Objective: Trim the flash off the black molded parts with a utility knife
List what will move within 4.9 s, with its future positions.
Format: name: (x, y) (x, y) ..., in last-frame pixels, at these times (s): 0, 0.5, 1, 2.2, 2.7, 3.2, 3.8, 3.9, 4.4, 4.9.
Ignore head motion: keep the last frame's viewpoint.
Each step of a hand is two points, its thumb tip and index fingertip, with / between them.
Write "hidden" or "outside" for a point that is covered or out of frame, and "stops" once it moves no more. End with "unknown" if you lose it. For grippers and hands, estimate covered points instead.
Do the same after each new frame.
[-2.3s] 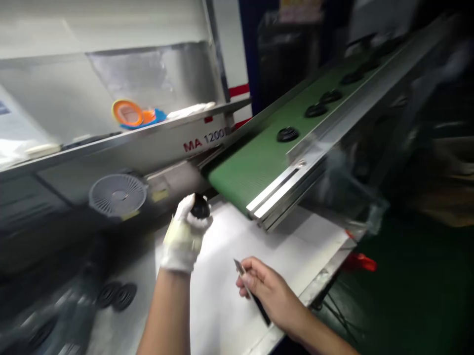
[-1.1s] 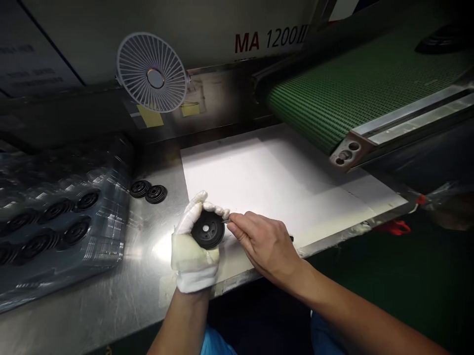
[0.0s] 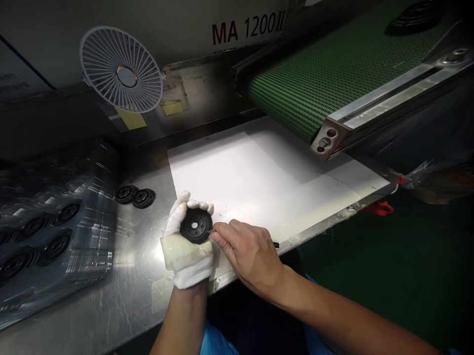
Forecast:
left hand: (184, 206)/(185, 197) (185, 201)/(188, 193) (184, 203)/(190, 190) (185, 204)/(193, 189) (186, 206)/(193, 191) (186, 205)/(191, 192) (184, 207)/(190, 192) (183, 208)/(189, 194) (181, 211)/(185, 195) (180, 208)/(180, 195)
right hand: (215, 235)/(217, 237) (218, 228)/(219, 229) (214, 232)/(214, 231) (216, 229)/(216, 227) (216, 230)/(216, 230) (213, 236)/(213, 235) (212, 237)/(213, 235) (216, 233)/(216, 232) (216, 234)/(218, 236) (216, 237)/(213, 240)

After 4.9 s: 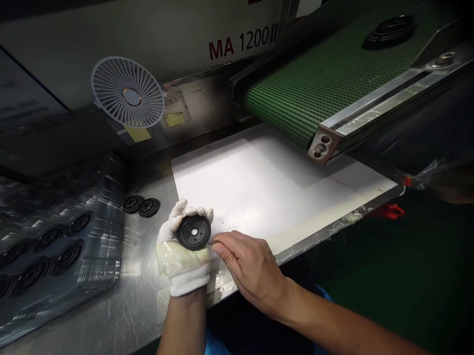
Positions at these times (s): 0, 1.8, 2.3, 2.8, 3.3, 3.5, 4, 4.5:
black round molded part: (194, 232) hidden (145, 214) stops
black round molded part: (390, 32) outside (164, 264) (202, 237) (193, 233) stops
slim utility knife: (241, 252) hidden (232, 254) (253, 234) (238, 242) stops
left hand: (181, 217)/(182, 205) (439, 16)/(410, 7) (154, 245)/(161, 238) (195, 218)/(195, 208) (181, 216)/(180, 208) (182, 218)/(186, 201) (180, 211)/(178, 204) (181, 212)/(179, 205)

